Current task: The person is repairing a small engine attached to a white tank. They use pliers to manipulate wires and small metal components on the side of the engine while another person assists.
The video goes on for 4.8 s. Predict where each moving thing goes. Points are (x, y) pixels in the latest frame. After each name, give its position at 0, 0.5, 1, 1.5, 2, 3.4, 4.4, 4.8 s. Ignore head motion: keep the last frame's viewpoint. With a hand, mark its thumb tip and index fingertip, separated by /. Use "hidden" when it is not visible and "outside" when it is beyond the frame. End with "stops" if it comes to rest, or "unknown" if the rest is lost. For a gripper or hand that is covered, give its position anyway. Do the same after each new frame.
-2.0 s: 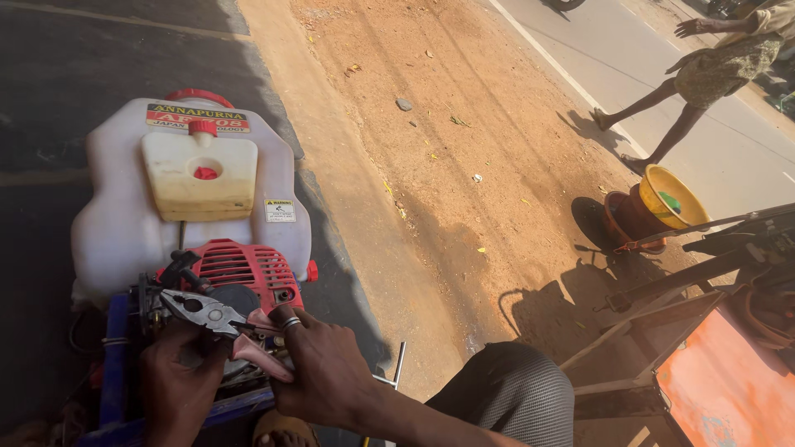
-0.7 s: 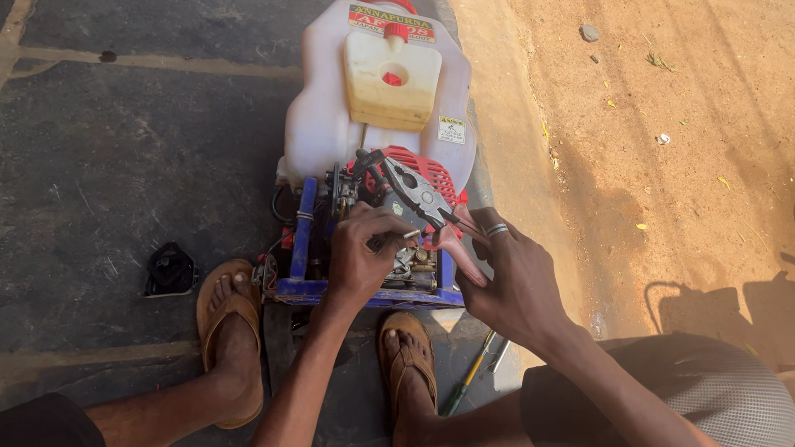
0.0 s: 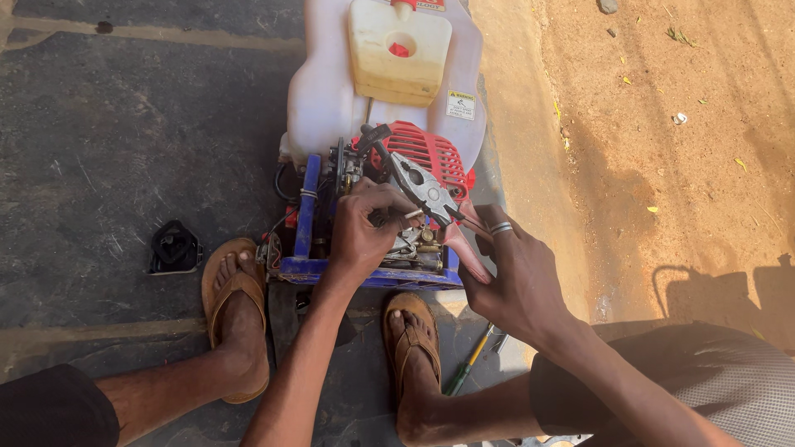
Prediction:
pink-handled pliers: (445, 215) (436, 226) (447, 205) (447, 191) (441, 198) (432, 218) (434, 221) (435, 206)
left hand: (415, 217)/(416, 208) (413, 219)/(412, 200) (416, 215)/(405, 206) (403, 204)/(401, 202) (401, 212)/(409, 205) (403, 212)/(404, 203) (403, 209)/(401, 201) (410, 210)/(406, 196)
right hand: (461, 261)/(469, 218) (457, 262)/(464, 213) (463, 252)/(472, 213) (462, 240)/(474, 201) (454, 238)/(467, 205) (460, 253)/(468, 209) (467, 251)/(468, 206) (474, 253)/(472, 206)

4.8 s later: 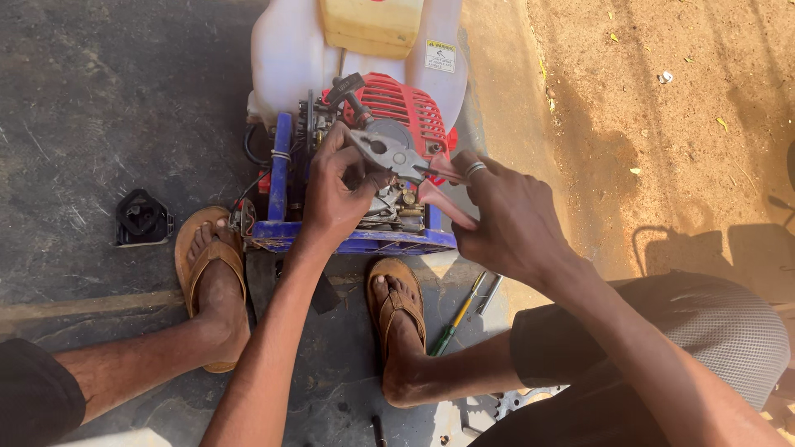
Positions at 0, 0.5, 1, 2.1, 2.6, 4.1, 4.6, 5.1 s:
pink-handled pliers: (420, 174) (437, 160) (388, 129) (428, 76) (421, 74) (437, 103) (496, 115) (491, 98)
left hand: (393, 179)/(389, 164) (417, 152)/(446, 114) (394, 124)/(376, 103) (450, 145)/(426, 17) (452, 140)/(438, 46) (496, 129)/(475, 79) (539, 96)/(509, 57) (483, 116)/(528, 49)
right hand: (460, 222)/(459, 173) (474, 193)/(434, 118) (453, 95)/(453, 101) (389, 127)/(404, 47) (359, 127)/(402, 91) (441, 78)/(440, 69) (524, 58)/(519, 41) (537, 72)/(510, 58)

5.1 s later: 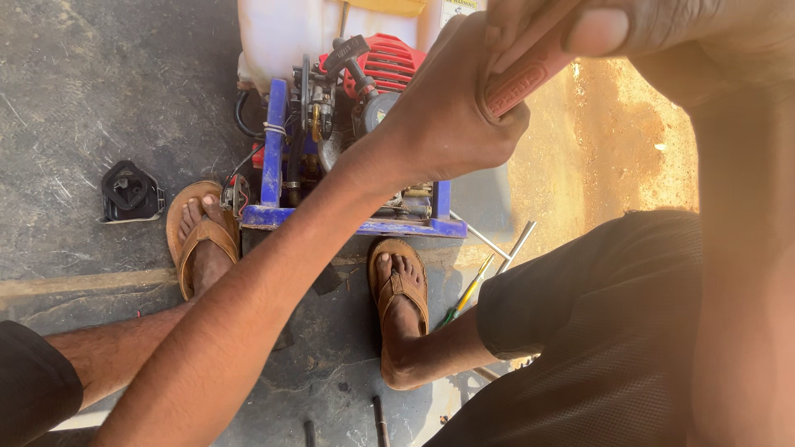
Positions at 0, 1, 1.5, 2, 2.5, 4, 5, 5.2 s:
pink-handled pliers: (528, 68) (476, 130) (436, 77) (518, 83) (524, 88) (516, 99) (506, 105) (505, 106)
small metal pin: hidden hidden hidden (403, 145) (392, 146) (393, 146) (397, 144) (391, 156)
left hand: (512, 89)/(581, 6) (474, 195)/(533, 123) (433, 161)/(441, 129) (401, 180)/(426, 134) (388, 153)/(404, 144) (398, 168)/(408, 139) (395, 167)/(406, 141) (392, 173)/(401, 147)
right hand: (598, 36)/(564, 15) (515, 86)/(496, 77) (430, 79)/(408, 29) (574, 55)/(570, 36) (569, 49)/outside (543, 56)/(529, 5) (525, 66)/(511, 20) (522, 73)/(508, 21)

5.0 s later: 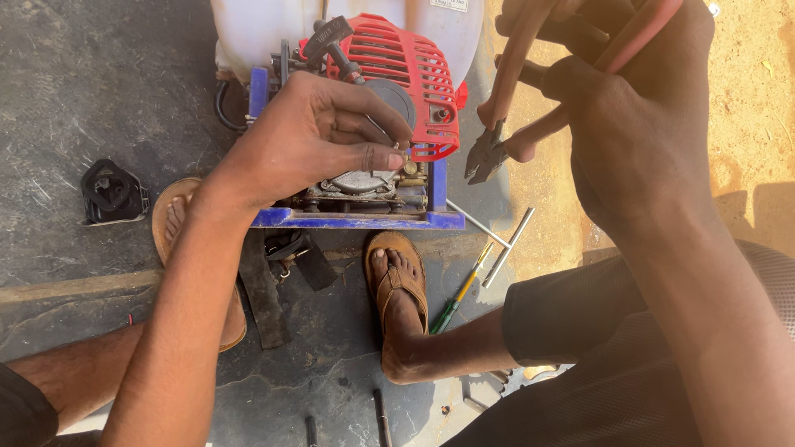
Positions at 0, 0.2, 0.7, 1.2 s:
pink-handled pliers: (522, 112) (521, 112) (520, 90) (559, 83)
left hand: (395, 173)/(407, 144) (391, 180)/(401, 150) (399, 174)/(407, 142) (409, 76)/(411, 58)
right hand: (546, 67)/(530, 11) (541, 74)/(526, 12) (583, 61)/outside (623, 29)/(644, 33)

